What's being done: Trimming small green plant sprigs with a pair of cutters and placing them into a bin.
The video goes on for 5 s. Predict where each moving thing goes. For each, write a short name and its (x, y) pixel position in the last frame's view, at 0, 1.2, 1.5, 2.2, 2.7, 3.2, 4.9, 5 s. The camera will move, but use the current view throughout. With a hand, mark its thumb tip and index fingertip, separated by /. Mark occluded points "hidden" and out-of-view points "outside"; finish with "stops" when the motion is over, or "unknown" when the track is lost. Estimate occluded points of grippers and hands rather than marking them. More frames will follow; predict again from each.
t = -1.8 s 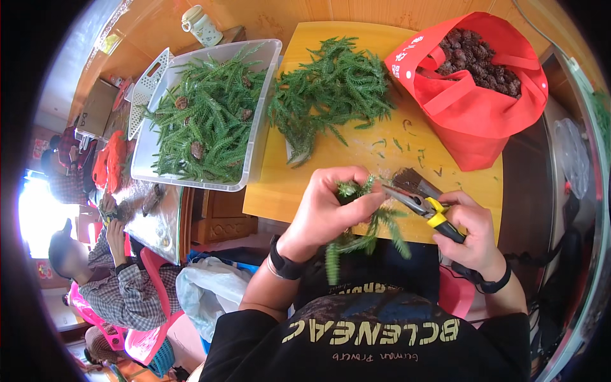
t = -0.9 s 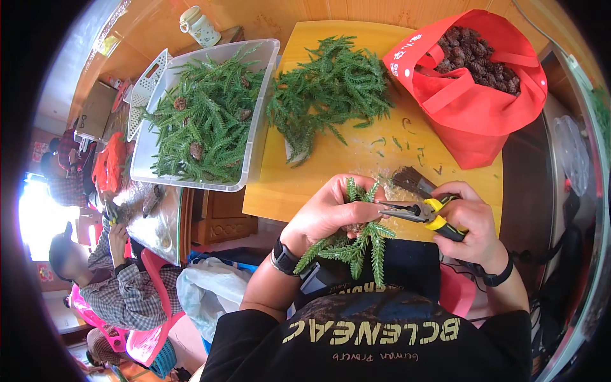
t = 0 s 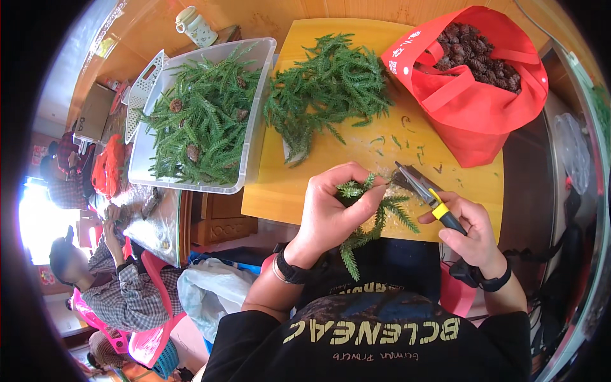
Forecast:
yellow and black needle-nose pliers: (432, 199) (437, 206) (438, 208) (438, 231) (441, 248) (442, 271) (448, 210) (448, 207)
green sprig with pine cone: (369, 207) (368, 204) (365, 201) (364, 206) (365, 224) (361, 240) (356, 215) (357, 214)
left hand: (377, 190)/(376, 190) (381, 203)/(378, 188) (381, 202)/(376, 194) (383, 216)/(379, 205) (383, 232)/(385, 219) (373, 244)/(386, 240) (367, 224)/(368, 207) (367, 223)/(370, 205)
right hand: (442, 234)/(448, 229) (447, 230)/(468, 225) (451, 236)/(474, 225) (459, 244)/(464, 251) (477, 233)/(465, 271) (482, 282)/(457, 314) (462, 248)/(462, 232) (459, 244)/(461, 227)

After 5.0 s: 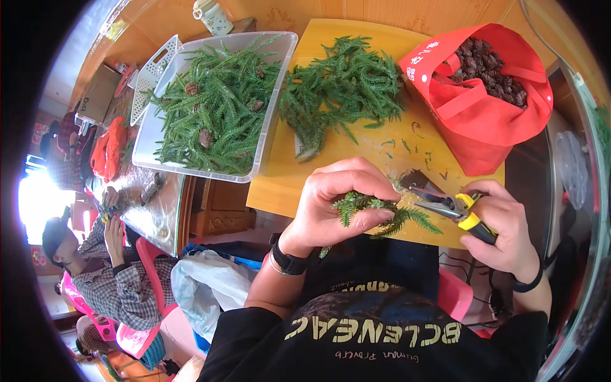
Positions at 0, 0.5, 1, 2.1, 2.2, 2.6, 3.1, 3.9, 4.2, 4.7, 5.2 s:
yellow and black needle-nose pliers: (457, 210) (448, 205) (449, 201) (440, 204) (440, 204) (438, 205) (440, 201) (431, 204) stops
green sprig with pine cone: (376, 210) (374, 209) (373, 207) (364, 206) (363, 206) (364, 207) (367, 204) (373, 196) (373, 195) (369, 195) (368, 196)
left hand: (385, 219)/(389, 202) (390, 213)/(388, 196) (392, 210)/(390, 195) (384, 205)/(377, 202) (383, 203)/(376, 200) (384, 203)/(376, 200) (378, 191)/(376, 187) (377, 191)/(372, 187) (376, 191)/(373, 187) (370, 188)/(369, 185) (374, 189)/(372, 182)
right hand: (466, 246)/(469, 229) (457, 229)/(471, 218) (457, 222)/(471, 215) (450, 224)/(465, 216) (452, 221)/(465, 215) (448, 226)/(465, 218) (446, 230)/(455, 216) (434, 232)/(443, 220) (433, 230)/(447, 222) (432, 226)/(444, 218) (435, 223)/(448, 216)

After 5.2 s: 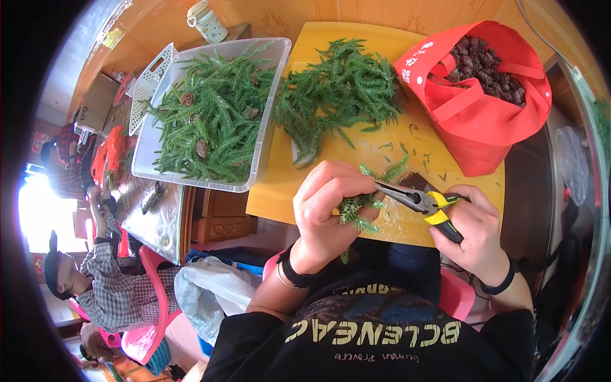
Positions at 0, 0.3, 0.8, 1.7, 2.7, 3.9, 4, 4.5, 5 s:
yellow and black needle-nose pliers: (429, 204) (435, 208) (441, 211) (435, 214) (436, 211) (443, 195) (440, 198) (439, 207) (443, 202)
green sprig with pine cone: (364, 202) (364, 203) (382, 204) (384, 202) (384, 204) (377, 217) (376, 218) (377, 229) (380, 228)
left hand: (370, 195)/(367, 189) (377, 202)/(374, 187) (376, 215)/(381, 195) (378, 214)/(386, 198) (386, 209)/(383, 196) (370, 206)/(380, 186) (369, 208)/(384, 191) (380, 222)/(381, 209) (386, 224)/(385, 209)
right hand: (433, 227)/(445, 219) (440, 226)/(451, 222) (442, 229)/(454, 220) (438, 231)/(449, 222) (438, 230)/(448, 220) (448, 222)/(456, 204) (445, 226)/(455, 208) (450, 223)/(460, 213) (451, 225)/(463, 212)

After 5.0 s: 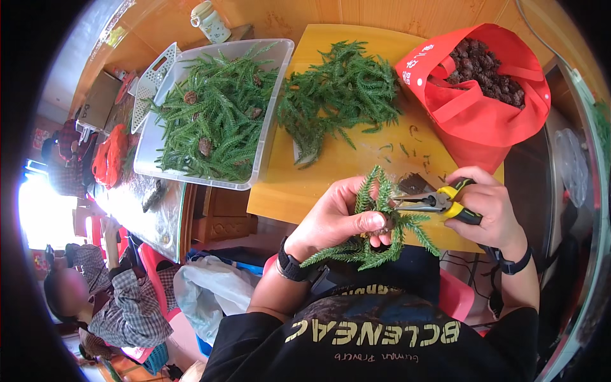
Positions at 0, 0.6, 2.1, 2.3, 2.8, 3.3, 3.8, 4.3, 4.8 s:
yellow and black needle-nose pliers: (442, 202) (438, 204) (460, 177) (465, 185) stops
green sprig with pine cone: (380, 225) (380, 229) (379, 209) (377, 205) (368, 207) (185, 105) (133, 57) hidden hidden
left hand: (385, 221)/(385, 207) (384, 219)/(392, 211) (376, 209)/(385, 180) (369, 211)/(379, 171) (360, 216)/(362, 170) (163, 108)/(159, 88) (130, 54)/(127, 52) (153, 42)/(149, 47) (347, 146)/(350, 130)
right hand: (450, 224)/(462, 211) (442, 231)/(452, 215) (468, 199)/(469, 192) (468, 205)/(477, 202) (461, 211)/(470, 202) stops

